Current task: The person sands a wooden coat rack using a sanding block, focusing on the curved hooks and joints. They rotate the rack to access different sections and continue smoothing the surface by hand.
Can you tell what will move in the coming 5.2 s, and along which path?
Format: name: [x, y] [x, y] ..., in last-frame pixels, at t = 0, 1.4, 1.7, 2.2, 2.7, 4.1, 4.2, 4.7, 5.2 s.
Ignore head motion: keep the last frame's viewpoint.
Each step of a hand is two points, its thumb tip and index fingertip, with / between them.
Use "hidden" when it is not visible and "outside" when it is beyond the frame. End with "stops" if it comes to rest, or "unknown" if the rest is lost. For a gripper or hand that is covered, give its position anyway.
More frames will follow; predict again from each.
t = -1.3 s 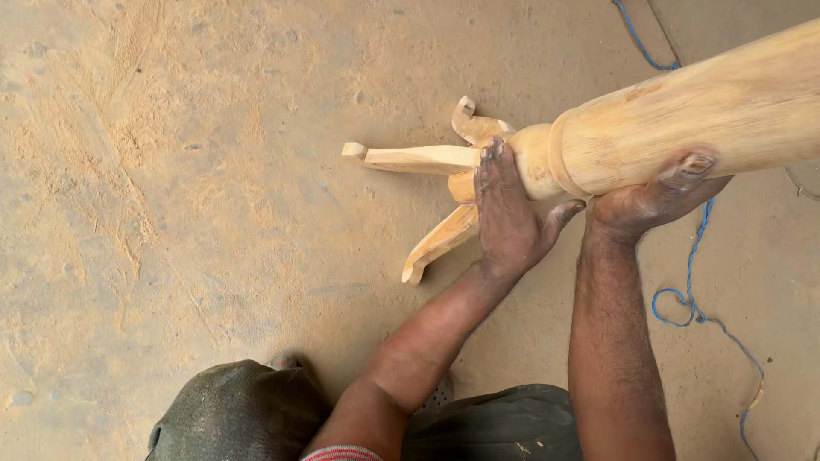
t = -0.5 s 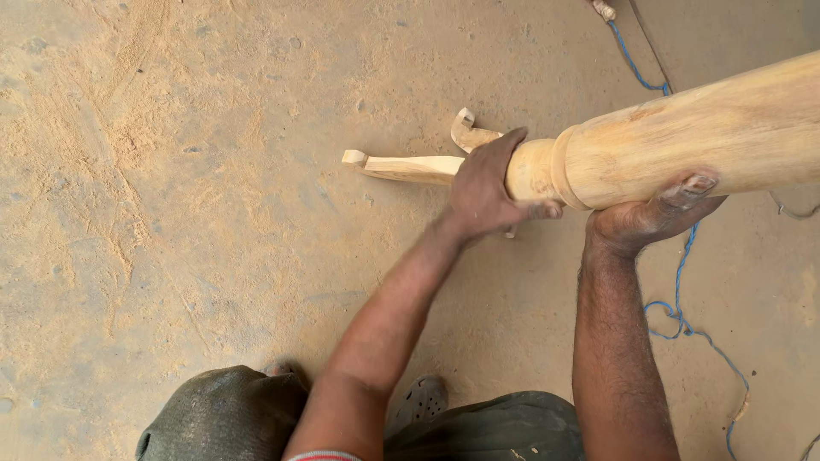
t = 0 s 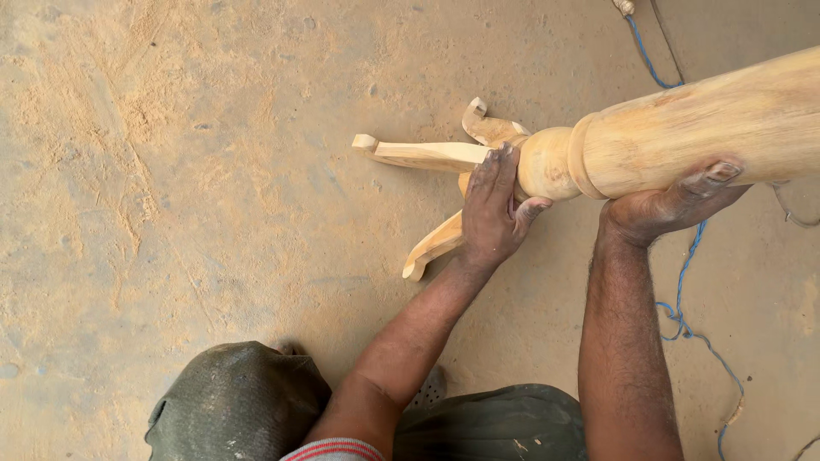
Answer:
wooden coat rack with curved hooks: [705, 131] [702, 127] [695, 107] [607, 50] [589, 24] outside outside outside outside
maroon sanding block: hidden [539, 258] [559, 221] [536, 209] [534, 224] [553, 167] [559, 164] [556, 167] [553, 169]
thin torn sandpaper strip: hidden [542, 212] [544, 195] [549, 167] stops
left hand: [540, 201]/[507, 150] [553, 260]/[557, 235] [674, 202]/[639, 66] [661, 170]/[633, 57] [617, 153]/[570, 72] [590, 119]/[539, 39] [597, 118]/[569, 48] [653, 133]/[634, 47] [668, 144]/[643, 46]
right hand: [713, 172]/[745, 135] [594, 241]/[576, 224] [597, 197]/[593, 186] [591, 180]/[573, 173] [571, 213]/[567, 203] [585, 119]/[567, 113] [590, 121]/[572, 115] [577, 100]/[566, 100] [571, 119]/[556, 125]

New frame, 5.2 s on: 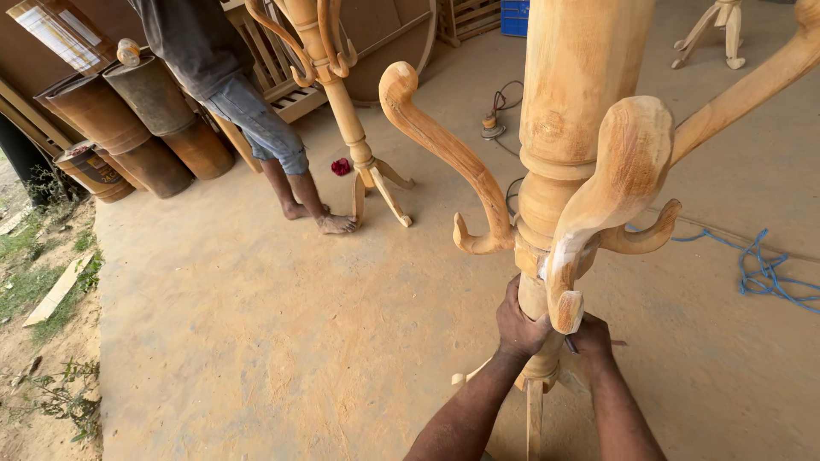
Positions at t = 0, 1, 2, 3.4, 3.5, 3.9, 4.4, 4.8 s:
wooden coat rack with curved hooks: [557, 218] [502, 238] [561, 247] [596, 180] [600, 178] [601, 182] [598, 200] [620, 189]
maroon sanding block: [570, 344] [498, 450] hidden [542, 232] [542, 234] [551, 248] [558, 256] [568, 243]
left hand: [560, 308]/[527, 273] [532, 347]/[502, 315] [563, 381]/[552, 378] [553, 248]/[528, 222] [549, 247]/[526, 226] [551, 256]/[540, 240] [553, 268]/[540, 255] [559, 267]/[545, 253]
right hand: [553, 310]/[553, 317] [491, 411]/[491, 411] [532, 310]/[552, 283] [588, 248]/[589, 224] [582, 247]/[582, 223] [578, 250]/[577, 228] [562, 266]/[563, 237] [565, 271]/[565, 243]

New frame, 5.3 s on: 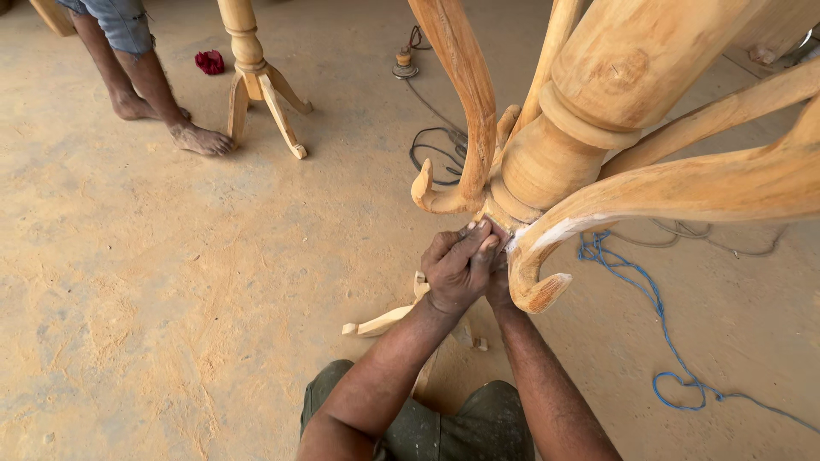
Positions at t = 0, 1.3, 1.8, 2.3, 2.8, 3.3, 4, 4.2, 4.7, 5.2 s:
wooden coat rack with curved hooks: [545, 166] [541, 168] [540, 164] [529, 168] [519, 172] [505, 177] [499, 176] [494, 174] [496, 169] [503, 162]
maroon sanding block: [497, 234] [500, 213] [500, 213] [440, 204] [396, 288] [464, 81] [453, 171] [459, 162] [411, 17] [426, 87]
left hand: [500, 231]/[491, 217] [497, 223]/[485, 210] [497, 226]/[487, 210] [406, 173]/[409, 160] [370, 239]/[415, 271] [464, 116]/[450, 104] [441, 208]/[443, 196] [456, 158]/[453, 142] [410, 31]/[383, 28] [416, 42]/[380, 43]
right hand: [488, 233]/[491, 203] [495, 244]/[486, 211] [478, 239]/[483, 217] [497, 237]/[491, 236] [485, 237]/[482, 230] [478, 232]/[473, 223] [471, 234]/[466, 227] [464, 237]/[461, 228] [460, 234]/[460, 223] [466, 231]/[464, 219]

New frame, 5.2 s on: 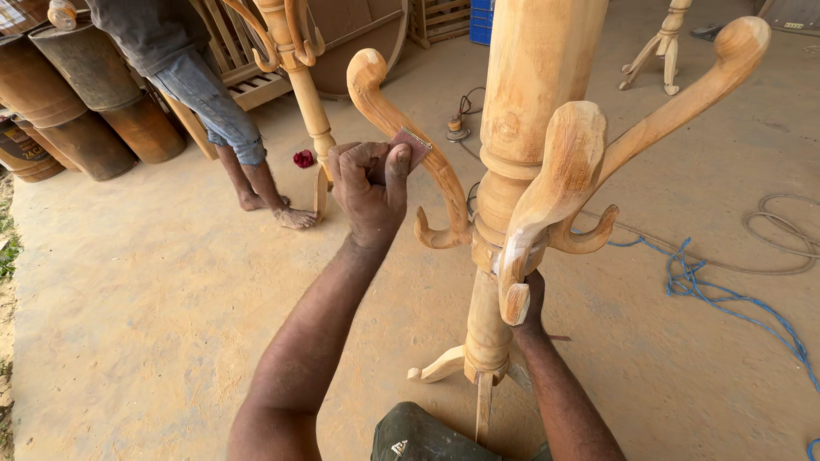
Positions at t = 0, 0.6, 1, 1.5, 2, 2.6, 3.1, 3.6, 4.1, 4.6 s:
wooden coat rack with curved hooks: [506, 199] [505, 206] [512, 203] [520, 197] [520, 197] [519, 198] [514, 199] [514, 199] [502, 147] [504, 139]
maroon sanding block: [409, 150] [462, 221] [465, 270] [470, 251] [419, 230] [450, 279] [498, 293] [603, 259] [555, 62] [552, 114]
left hand: [393, 121]/[368, 126] [462, 227]/[440, 224] [472, 273]/[448, 257] [480, 248]/[464, 246] [425, 238]/[416, 215] [452, 274]/[447, 265] [495, 300]/[484, 282] [505, 302]/[463, 241] [548, 229]/[531, 184] [536, 223]/[524, 184]
right hand: [507, 269]/[506, 258] [508, 270]/[506, 262] [513, 273]/[511, 263] [517, 271]/[517, 258] [519, 273]/[520, 255] [514, 276]/[517, 254] [549, 292]/[554, 270] [613, 288]/[648, 220] [548, 103]/[568, 40] [546, 137]/[565, 80]

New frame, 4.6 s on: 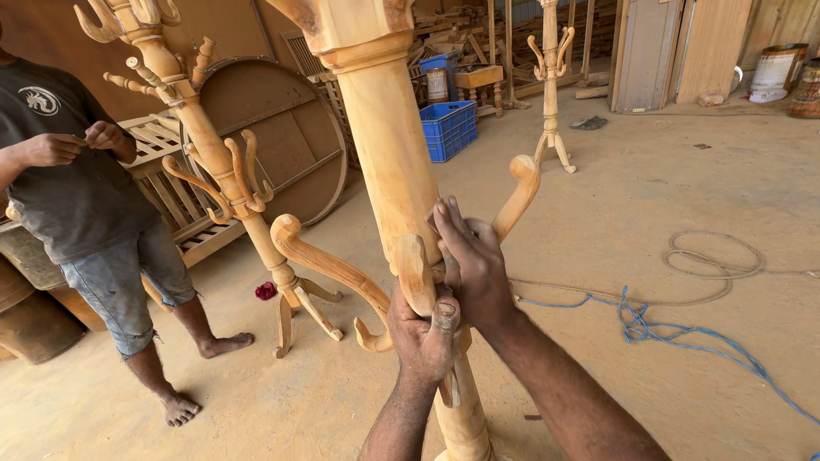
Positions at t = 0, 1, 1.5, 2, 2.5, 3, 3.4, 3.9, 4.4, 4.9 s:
wooden coat rack with curved hooks: [410, 243] [408, 246] [419, 252] [421, 249] [421, 262] stops
maroon sanding block: [436, 220] [435, 188] [441, 280] [519, 229] [531, 185] [531, 195] [530, 203] hidden hidden hidden
left hand: [446, 303]/[438, 274] [424, 311]/[406, 285] [431, 303]/[413, 290] [460, 304]/[440, 293] [494, 312]/[460, 290] [497, 313]/[461, 287] [501, 313]/[462, 287] [502, 320]/[463, 293] [503, 320]/[463, 292] [496, 325]/[458, 302]
right hand: [438, 237]/[435, 198] [428, 210]/[432, 168] [474, 315]/[453, 278] [566, 231]/[516, 208] [579, 240]/[530, 208] [552, 223]/[514, 193] [577, 241]/[522, 216] [557, 273]/[520, 259] [550, 283]/[506, 261] [552, 286]/[509, 278]

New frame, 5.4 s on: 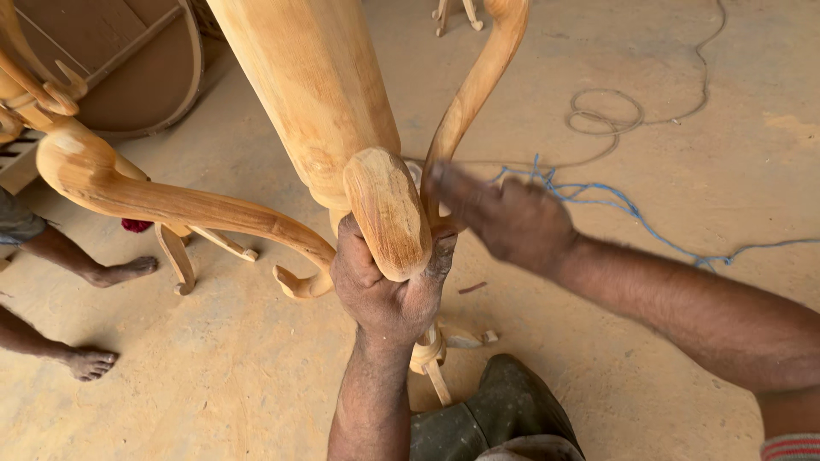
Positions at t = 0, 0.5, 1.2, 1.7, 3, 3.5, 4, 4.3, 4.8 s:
maroon sanding block: hidden hidden [430, 158] [470, 60] [436, 153] [450, 137] outside [488, 35] [453, 219]
left hand: [448, 234]/[401, 213] [452, 229]/[408, 208] [411, 237]/[381, 221] [405, 240]/[377, 221] [398, 241]/[364, 223] [407, 236]/[376, 219] [423, 234]/[388, 216] [435, 229]/[398, 216] [448, 232]/[398, 209]
right hand: [484, 192]/[442, 176] [490, 163]/[439, 162] [420, 189]/[442, 144] [432, 155]/[466, 104] [421, 177]/[446, 125] [424, 167]/[455, 109] [484, 41]/outside [474, 109]/[474, 45] [473, 256]/[456, 236]

